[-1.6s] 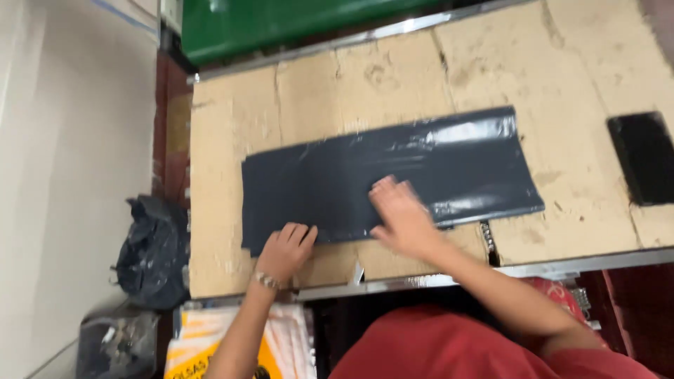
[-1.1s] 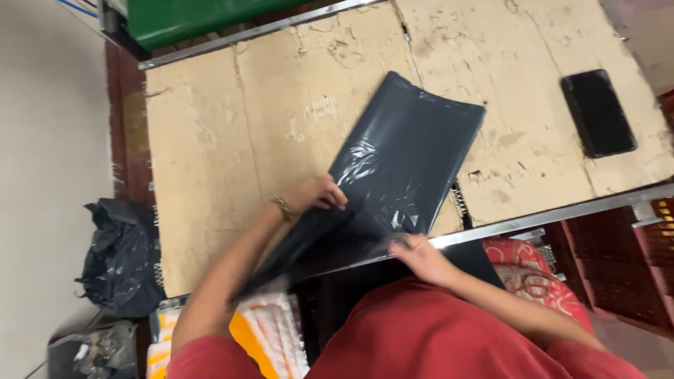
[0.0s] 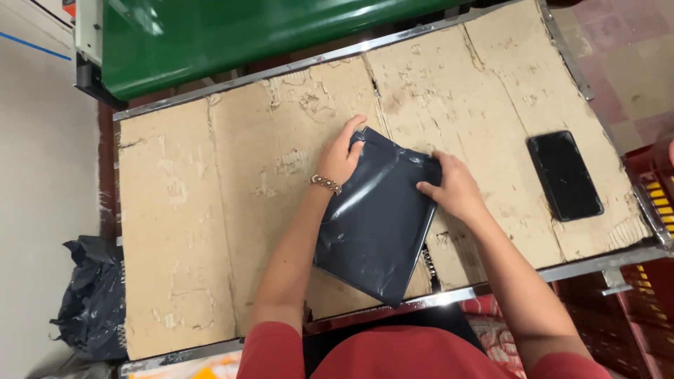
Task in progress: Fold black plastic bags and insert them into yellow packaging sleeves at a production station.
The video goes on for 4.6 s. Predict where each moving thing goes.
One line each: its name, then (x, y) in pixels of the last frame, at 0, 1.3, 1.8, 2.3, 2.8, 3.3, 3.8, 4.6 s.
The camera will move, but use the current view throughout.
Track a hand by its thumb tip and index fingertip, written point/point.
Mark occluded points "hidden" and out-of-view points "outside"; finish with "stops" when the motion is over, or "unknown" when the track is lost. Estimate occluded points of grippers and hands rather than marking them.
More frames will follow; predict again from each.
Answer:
black plastic bags: (377, 216) hidden hidden (394, 211) (429, 265) (422, 275) (418, 287) (334, 275)
yellow packaging sleeve: hidden outside outside outside (224, 176) (264, 188) (258, 197) (238, 177)
left hand: (359, 147)/(360, 120) outside outside outside (299, 201)/(302, 194) (336, 218)/(324, 216) (327, 214)/(329, 212) (255, 259)/(248, 242)

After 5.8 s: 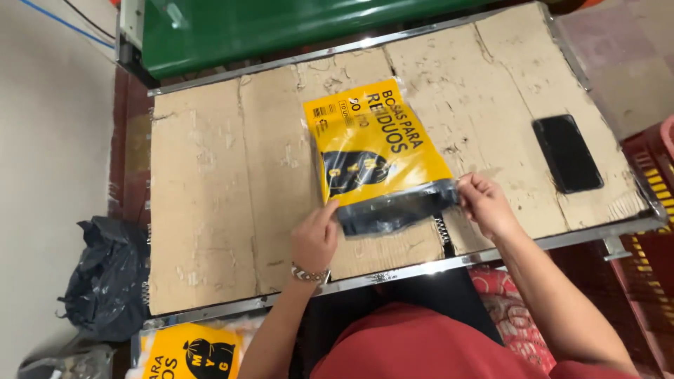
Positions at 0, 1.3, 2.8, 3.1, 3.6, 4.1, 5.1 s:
yellow packaging sleeve: (187, 358) hidden outside outside outside stops
black plastic bags: hidden hidden hidden hidden hidden outside (348, 186)
left hand: (328, 223)/(339, 206) (378, 261)/(385, 258) outside outside (224, 196)/(211, 186) (289, 39)/(289, 45) outside

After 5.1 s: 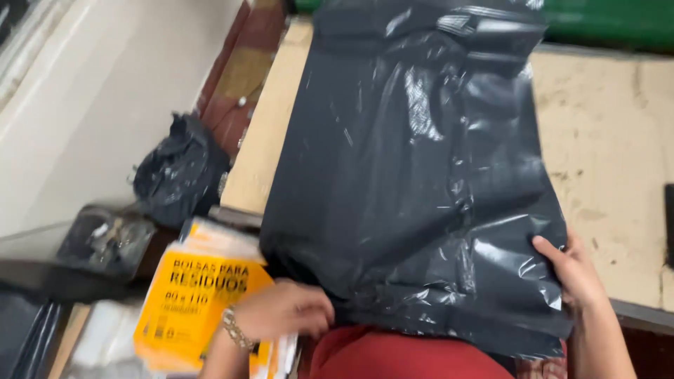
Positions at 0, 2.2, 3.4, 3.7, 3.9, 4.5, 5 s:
black plastic bags: (416, 179) (416, 206) (422, 137) (419, 145) (422, 142) (424, 139) (411, 166)
left hand: (326, 319)/(328, 319) (282, 147)/(291, 138) (297, 207)/(283, 204) (302, 208)/(288, 199) (300, 211)/(286, 203) (389, 218)/(385, 187) (413, 99)/(406, 75)
right hand: (534, 236)/(539, 223) outside (536, 256)/(556, 260) (549, 252)/(557, 254) (557, 257)/(559, 259) (475, 217)/(480, 189) (465, 105)/(474, 83)

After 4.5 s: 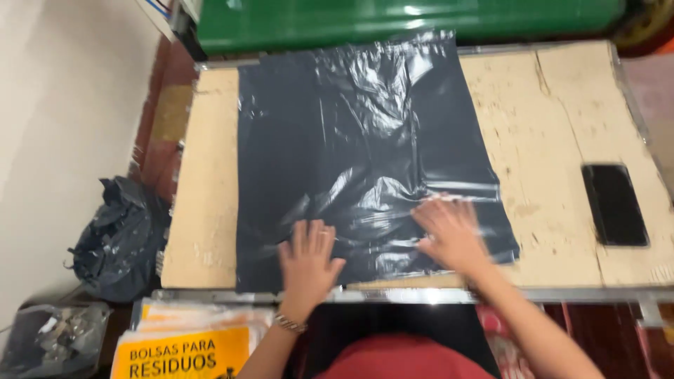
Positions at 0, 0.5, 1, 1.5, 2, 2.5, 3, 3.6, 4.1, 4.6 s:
black plastic bags: (363, 163) (358, 171) (358, 161) (367, 184) (365, 186) (376, 180) (379, 201) (382, 215) (380, 215) (389, 249)
left hand: (339, 263)/(328, 232) (339, 133)/(327, 111) (339, 120)/(340, 103) (269, 138)/(259, 116) (319, 115)/(312, 92) (277, 105)/(275, 96) (285, 228)/(284, 238) (387, 209)/(384, 182) (301, 273)/(298, 249) (369, 221)/(371, 233)
right hand: (421, 242)/(421, 213) (391, 127)/(395, 103) (423, 65)/(430, 58) (449, 103)/(447, 97) (408, 100)/(408, 75) (448, 73)/(452, 65) (485, 231)/(485, 233) (366, 192)/(377, 168) (427, 202)/(445, 178) (390, 286)/(397, 282)

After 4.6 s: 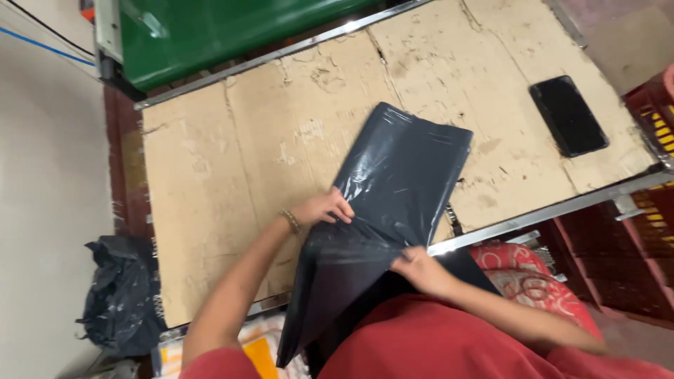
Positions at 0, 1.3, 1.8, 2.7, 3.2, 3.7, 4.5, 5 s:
yellow packaging sleeve: (253, 360) (253, 360) outside (186, 228) (263, 144) (267, 158) (266, 164) (263, 166)
black plastic bags: (374, 221) hidden hidden (409, 211) (422, 213) (424, 217) (422, 221) (418, 224)
left hand: (346, 201)/(353, 211) (278, 323)/(273, 320) outside (257, 206)/(267, 187) (321, 192)/(322, 191) (317, 201)/(311, 206) (314, 202)/(315, 204) (325, 192)/(315, 197)

